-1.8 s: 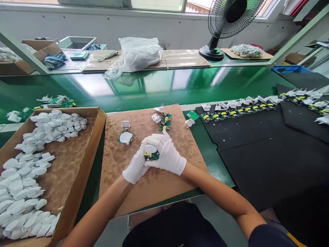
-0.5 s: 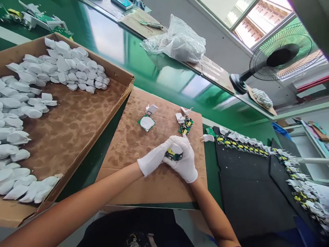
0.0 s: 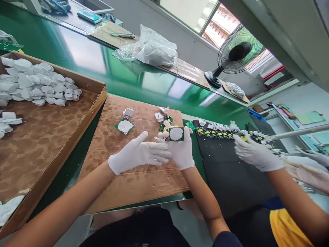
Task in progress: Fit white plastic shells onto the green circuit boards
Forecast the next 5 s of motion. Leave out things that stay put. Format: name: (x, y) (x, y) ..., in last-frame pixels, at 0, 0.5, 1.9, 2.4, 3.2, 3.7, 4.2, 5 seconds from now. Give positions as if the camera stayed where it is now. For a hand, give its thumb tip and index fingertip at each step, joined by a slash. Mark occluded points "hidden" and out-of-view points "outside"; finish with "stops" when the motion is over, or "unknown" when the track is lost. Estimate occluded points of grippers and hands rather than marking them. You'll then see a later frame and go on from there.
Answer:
green circuit board with plug: (176, 134) hidden (104, 75) stops
green circuit board with plug: (124, 126) (124, 126) hidden hidden (144, 138) (155, 149) (154, 153) (156, 155)
left hand: (149, 130)/(168, 147) (144, 127)/(157, 135) unknown

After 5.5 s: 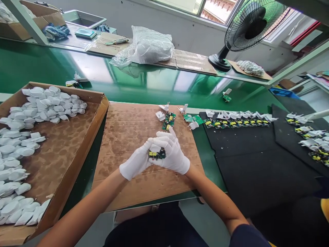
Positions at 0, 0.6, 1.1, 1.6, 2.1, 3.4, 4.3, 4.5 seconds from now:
green circuit board with plug: (157, 154) (158, 154) (157, 153) (159, 154) (158, 154) (156, 158) (124, 79) (108, 76)
left hand: (154, 138)/(162, 142) (153, 138)/(166, 144) (160, 145)/(161, 150) (154, 139)/(164, 143) (153, 137)/(161, 139) (163, 146)/(163, 149) (147, 130)/(161, 140) (147, 130)/(161, 143)
right hand: (151, 157)/(151, 142) (150, 158)/(153, 137) (153, 155)/(151, 141) (153, 157)/(150, 142) (151, 157)/(151, 140) (148, 161)/(150, 138) (128, 67)/(128, 76) (119, 79)/(122, 68)

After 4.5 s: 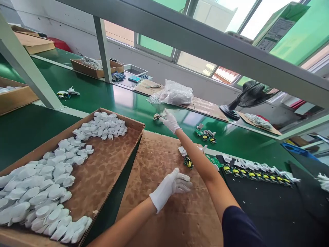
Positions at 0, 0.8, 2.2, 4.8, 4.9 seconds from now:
green circuit board with plug: (157, 117) (116, 109) stops
green circuit board with plug: (189, 163) (178, 164) (184, 177) hidden (173, 174)
green circuit board with plug: (190, 159) (184, 171) (205, 175) (195, 161) (195, 161)
left hand: (180, 166)/(190, 182) (180, 182)/(176, 163) (190, 190)/(190, 178) (175, 166)/(178, 168) (178, 169)/(180, 170)
right hand: (159, 118)/(162, 111) (185, 180)/(188, 161) (196, 177)/(196, 165) (168, 181)/(170, 172) (184, 180)/(183, 172)

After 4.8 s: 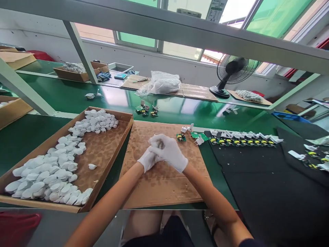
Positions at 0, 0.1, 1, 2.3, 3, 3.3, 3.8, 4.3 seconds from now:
green circuit board with plug: hidden (162, 149) (168, 152) stops
left hand: (161, 142)/(165, 143) (164, 143)/(167, 144) (172, 149)/(172, 148) (173, 151)/(171, 148) (173, 152)/(171, 150) (173, 153)/(170, 147) (172, 149)/(171, 152) (173, 149)/(172, 156)
right hand: (149, 149)/(151, 142) (166, 148)/(165, 143) (167, 157)/(166, 150) (170, 149)/(168, 154) (170, 149)/(170, 156) (171, 149)/(166, 152) (168, 156)/(166, 154) (169, 150)/(166, 156)

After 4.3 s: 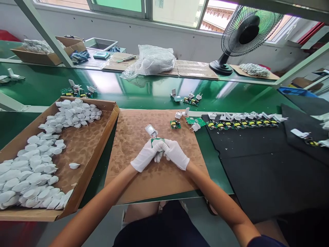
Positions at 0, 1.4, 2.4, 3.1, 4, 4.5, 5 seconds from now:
green circuit board with plug: (157, 143) (141, 131) stops
green circuit board with plug: (175, 124) (155, 138) (155, 144) (157, 146) (164, 151) stops
left hand: (163, 140)/(163, 148) (148, 129)/(154, 130) (153, 135)/(159, 146) (160, 142)/(159, 145) (168, 149)/(167, 144) (167, 148)/(167, 149) (163, 141)/(164, 145)
right hand: (159, 141)/(157, 148) (64, 166)/(67, 166) (162, 145)/(158, 142) (168, 139)/(164, 138) (164, 141)/(158, 143) (164, 143)/(159, 144) (160, 149)/(159, 138)

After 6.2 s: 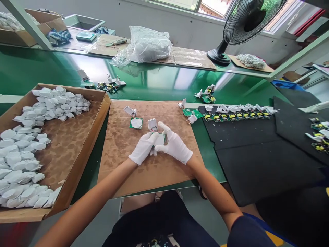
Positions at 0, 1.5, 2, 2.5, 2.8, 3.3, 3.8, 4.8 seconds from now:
green circuit board with plug: (159, 140) (154, 119) stops
green circuit board with plug: (187, 113) hidden hidden hidden (155, 139) (156, 138) (154, 137) (159, 139)
white plastic shell: (160, 140) (155, 119) stops
right hand: (155, 147)/(157, 126) (51, 152)/(43, 143) (44, 148)/(42, 148) (91, 139)/(93, 135) (159, 137)/(156, 133) (159, 140)/(153, 137) (171, 130)/(161, 119) (160, 136)/(158, 136)

